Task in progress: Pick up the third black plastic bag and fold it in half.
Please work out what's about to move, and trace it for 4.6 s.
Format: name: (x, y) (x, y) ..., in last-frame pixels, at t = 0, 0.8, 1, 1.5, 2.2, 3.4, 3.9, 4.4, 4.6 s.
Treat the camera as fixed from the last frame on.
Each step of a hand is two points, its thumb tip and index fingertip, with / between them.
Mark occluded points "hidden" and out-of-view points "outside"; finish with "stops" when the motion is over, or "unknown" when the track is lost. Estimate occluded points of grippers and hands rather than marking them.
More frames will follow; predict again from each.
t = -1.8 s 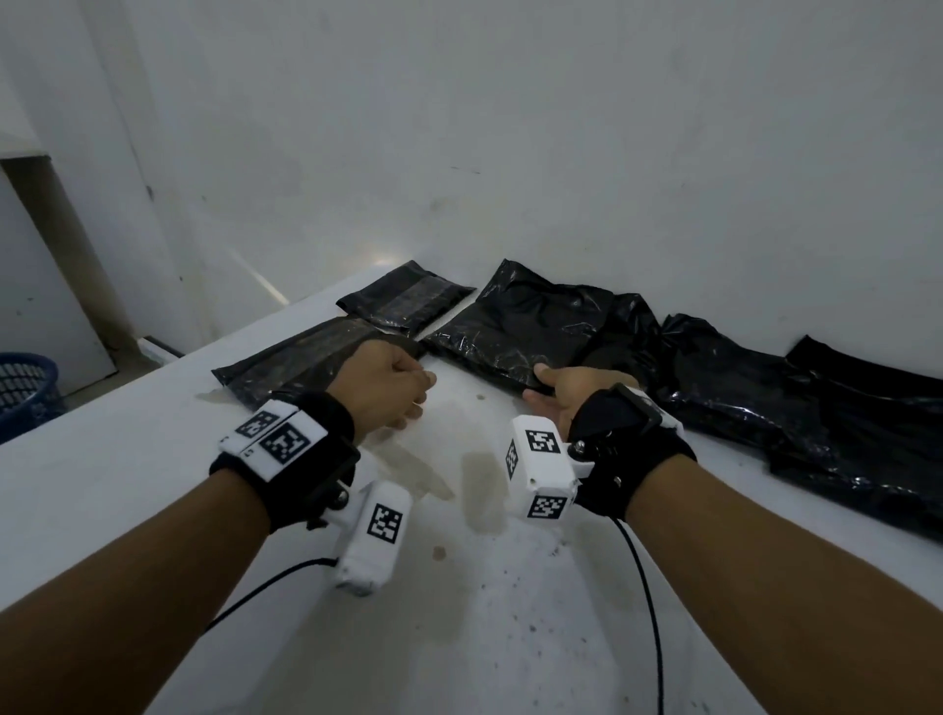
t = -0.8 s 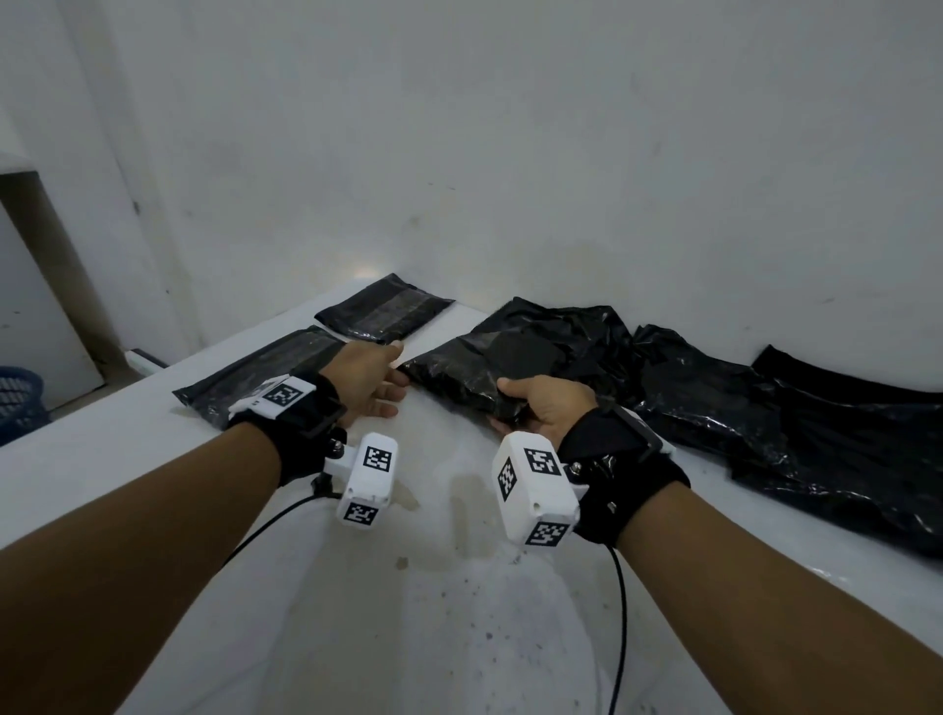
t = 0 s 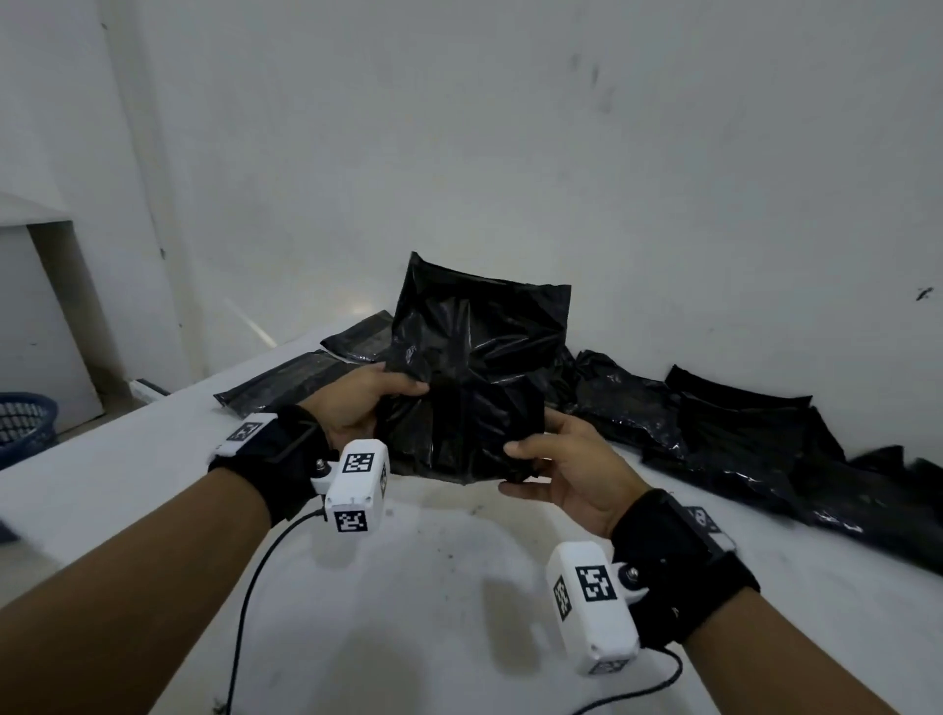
black plastic bag: (471, 372) (576, 378) (627, 395) (764, 483) (790, 540) (758, 575) (695, 575) (606, 627) (609, 639)
left hand: (432, 401)/(442, 387) (511, 357)/(515, 358) (549, 365)/(554, 367) (666, 429)/(664, 439) (755, 532)/(719, 491) (710, 547)/(688, 517) (635, 557)/(611, 514) (484, 502)/(490, 517) (490, 580)/(468, 522)
right hand: (501, 448)/(494, 420) (646, 365)/(638, 371) (713, 392)/(689, 394) (811, 532)/(818, 471) (841, 563)/(853, 529) (895, 602)/(860, 570) (805, 567)/(786, 544) (733, 554)/(786, 575) (763, 587)/(783, 595)

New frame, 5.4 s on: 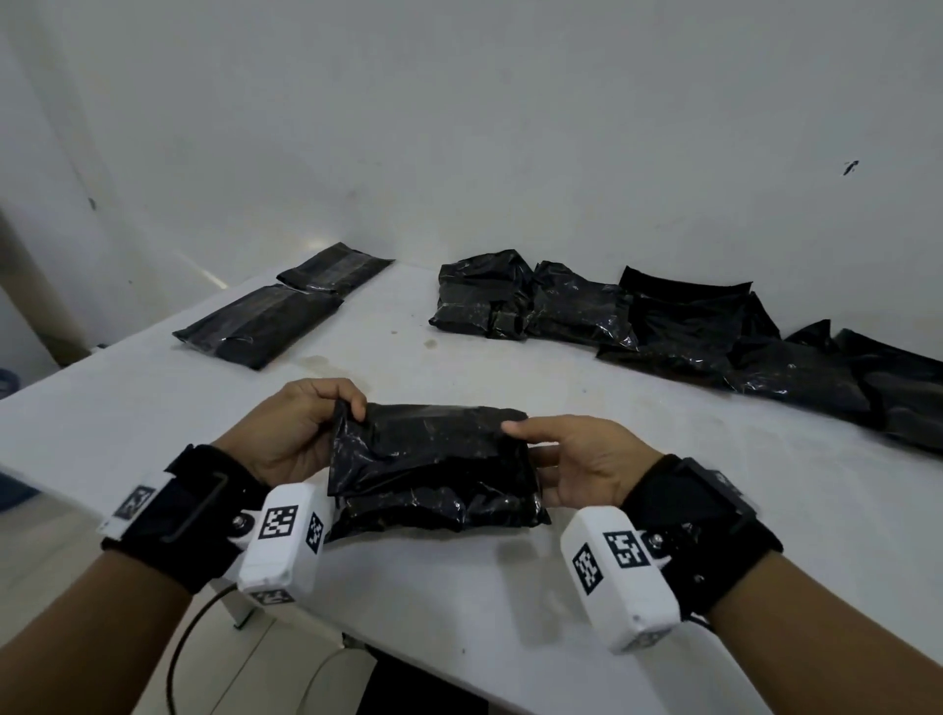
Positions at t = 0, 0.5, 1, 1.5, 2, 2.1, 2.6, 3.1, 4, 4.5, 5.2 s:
black plastic bag: (435, 466) (439, 484) (441, 489) (442, 490) (444, 494) (445, 496) (440, 497) (442, 495) (450, 503) (435, 498) (431, 502)
left hand: (350, 423)/(359, 419) (343, 448)/(369, 447) (331, 448)/(381, 443) (359, 464)/(361, 451) (350, 497)/(351, 470) (356, 498)/(351, 474) (362, 398)/(351, 434) (355, 434)/(345, 439) (416, 524)/(434, 467) (412, 536)/(431, 504) (420, 500)/(415, 512)
right hand: (499, 438)/(504, 441) (508, 466)/(508, 460) (515, 449)/(534, 446) (513, 439)/(538, 434) (539, 508)/(546, 472) (536, 513)/(546, 473) (525, 515)/(516, 472) (528, 522)/(527, 464) (527, 530)/(526, 469) (457, 541)/(456, 510) (441, 436)/(438, 429)

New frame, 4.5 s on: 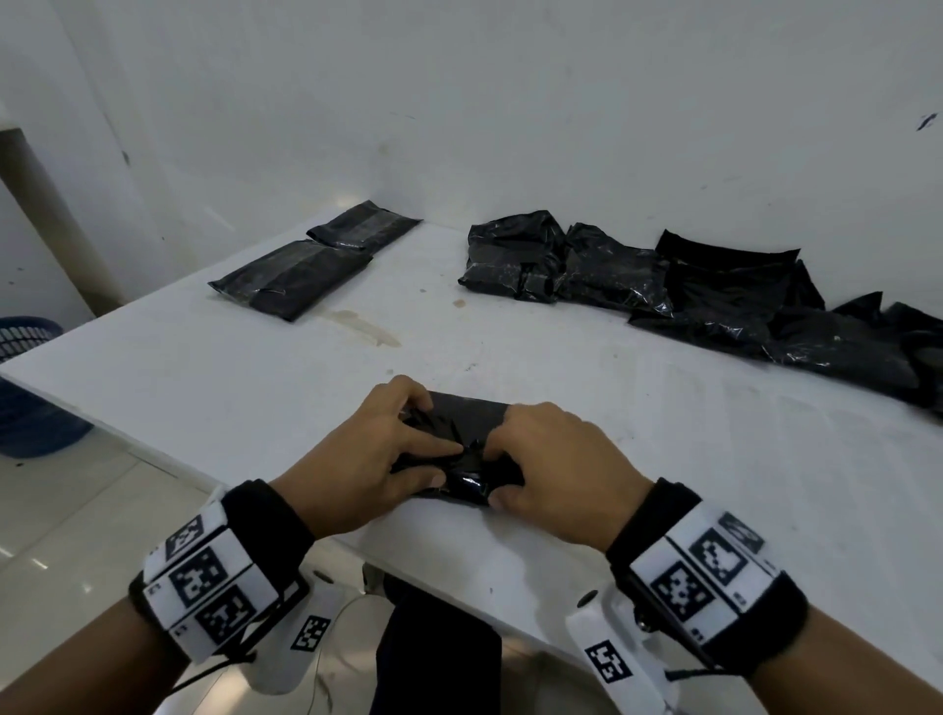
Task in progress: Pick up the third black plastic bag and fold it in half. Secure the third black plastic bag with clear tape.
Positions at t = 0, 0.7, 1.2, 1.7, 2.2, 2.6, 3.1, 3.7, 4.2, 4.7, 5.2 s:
black plastic bag: (466, 445) (461, 449) (461, 443) (454, 445) (454, 447) (495, 426) (512, 423) (511, 417) (510, 416) (503, 416) (499, 410)
left hand: (442, 479)/(460, 451) (452, 444)/(445, 459) (460, 485)/(454, 426) (450, 444)/(417, 384) (444, 470)/(409, 383) (488, 424)/(510, 373) (491, 426)/(520, 396) (493, 425)/(521, 419) (486, 422)/(519, 419) (474, 417)/(505, 419) (495, 423)/(492, 433)
right hand: (487, 486)/(486, 458) (473, 385)/(468, 380) (444, 442)/(471, 384) (440, 448)/(485, 382) (451, 491)/(455, 409) (487, 460)/(499, 380) (592, 367)/(594, 371) (622, 357)/(611, 343) (613, 357)/(616, 346) (643, 334)/(635, 342) (672, 337)/(660, 344)

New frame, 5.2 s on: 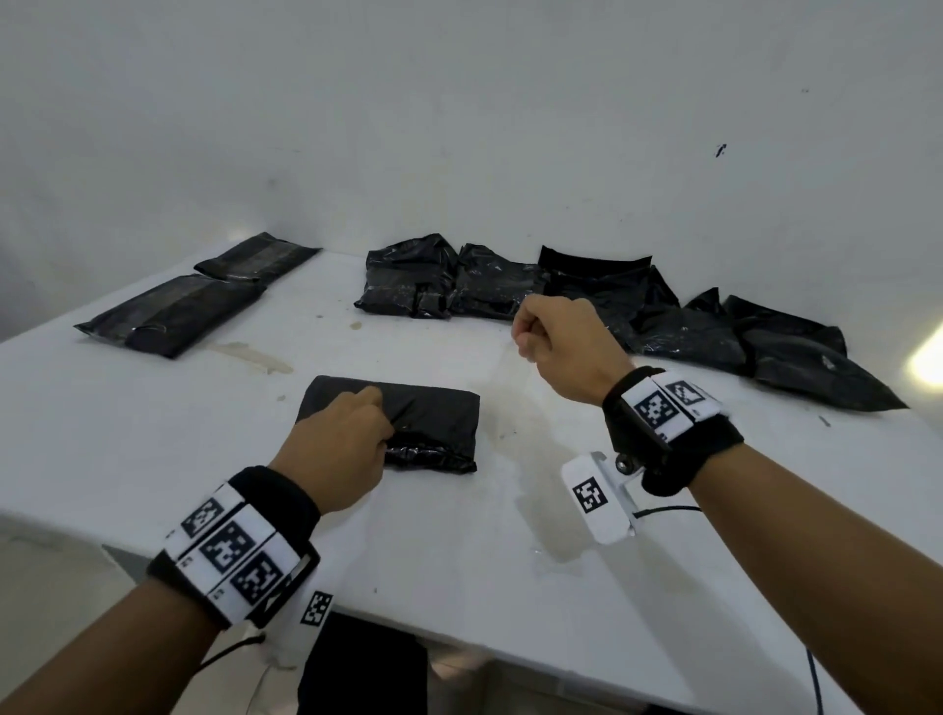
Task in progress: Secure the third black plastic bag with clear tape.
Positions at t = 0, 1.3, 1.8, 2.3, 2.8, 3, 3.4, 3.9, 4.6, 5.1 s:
strip of clear tape: (519, 435) (476, 413) (447, 391) (314, 358) (307, 438) (313, 413) (322, 368) (376, 377) (381, 407) (382, 425)
left hand: (381, 434)/(382, 445) (395, 457)/(401, 445) (368, 487)/(405, 453) (354, 528)/(418, 453) (331, 473)/(348, 423) (291, 482)/(283, 398) (174, 474)/(240, 415) (243, 395)/(230, 375) (261, 402)/(239, 378) (262, 424)/(242, 397)
right hand: (530, 338)/(519, 345) (495, 246)/(478, 252) (456, 181)/(442, 191) (465, 96)/(457, 96) (489, 249)/(484, 242) (501, 264)/(500, 256) (505, 299)/(506, 295) (491, 353)/(499, 355) (481, 402)/(510, 387) (481, 420)/(512, 402)

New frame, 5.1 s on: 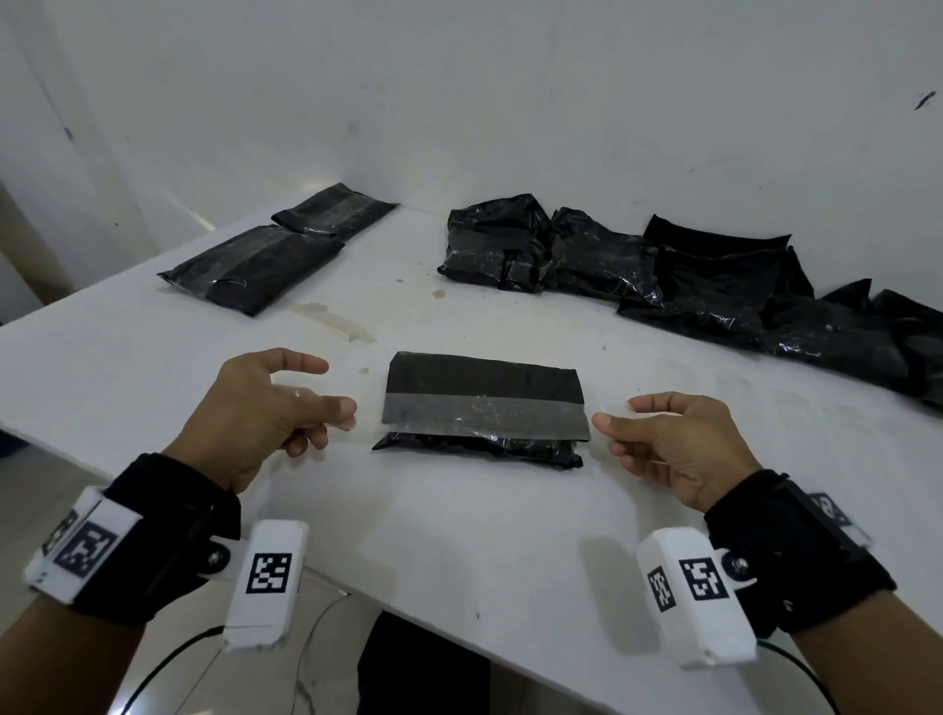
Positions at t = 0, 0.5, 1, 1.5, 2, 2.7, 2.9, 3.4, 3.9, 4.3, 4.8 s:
black plastic bag: (482, 408) (482, 408) (484, 409) (481, 411) (481, 410) (481, 410) (482, 409) (487, 413) (489, 410) (497, 407) (502, 378)
strip of clear tape: (479, 416) (480, 421) (482, 418) (478, 426) (478, 424) (480, 424) (481, 426) (488, 429) (503, 433) (503, 432) (512, 409)
left hand: (351, 404)/(329, 370) (357, 409)/(332, 379) (403, 394)/(348, 380) (403, 417)/(339, 386) (413, 408)/(336, 385) (521, 485)/(509, 400) (526, 525)/(503, 418) (498, 415)/(493, 327) (488, 459)/(469, 398) (488, 462)/(486, 395) (502, 442)/(526, 349)
right hand: (592, 422)/(627, 402) (587, 430)/(620, 411) (568, 412)/(617, 410) (555, 427)/(615, 408) (553, 431)/(612, 411) (554, 431)/(611, 412) (553, 432)/(611, 413) (556, 429)/(608, 415) (578, 427)/(612, 412) (605, 439)/(603, 425) (578, 420)/(559, 405)

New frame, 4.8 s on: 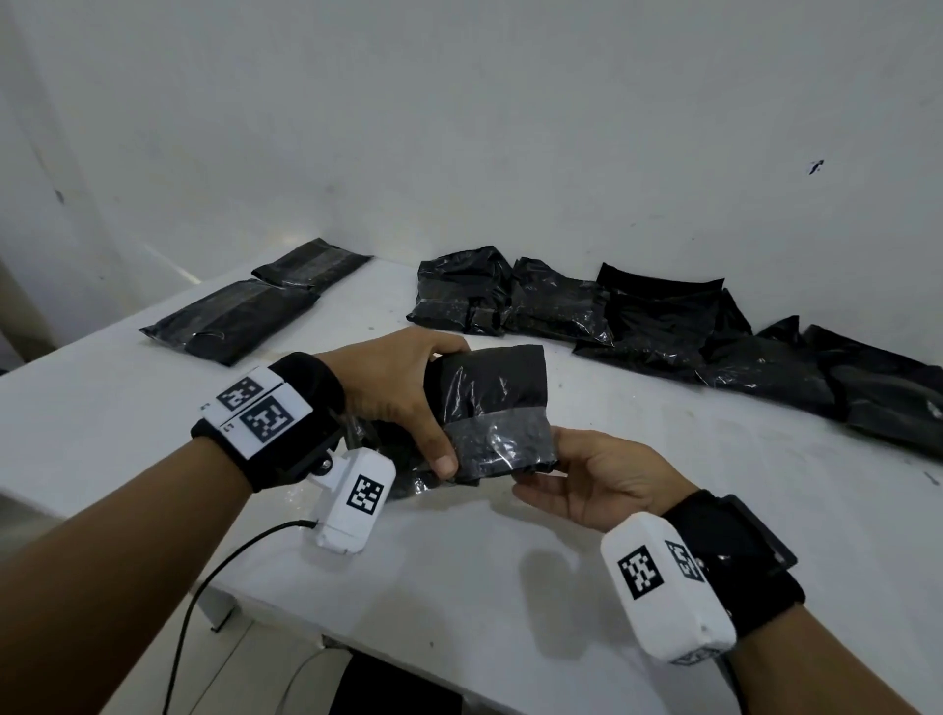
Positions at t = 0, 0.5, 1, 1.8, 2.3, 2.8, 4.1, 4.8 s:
black plastic bag: (457, 417) (455, 416) (452, 407) (492, 390) (518, 348) (516, 346) (502, 352) (460, 449)
strip of clear tape: (464, 445) (463, 444) (465, 435) (493, 411) (513, 370) (511, 376) (498, 382) (458, 468)
left hand: (450, 476)/(473, 391) (449, 480)/(466, 399) (460, 469)/(469, 384) (454, 353)/(428, 274) (377, 351)/(410, 450) (425, 367)/(435, 372) (384, 341)/(441, 381) (417, 442)/(404, 464)
right hand: (527, 454)/(509, 441) (553, 388)/(523, 413) (498, 426)/(484, 415) (519, 394)/(511, 388) (558, 364)/(546, 349) (559, 369)/(542, 352) (528, 378)/(518, 355) (509, 454)/(517, 476)

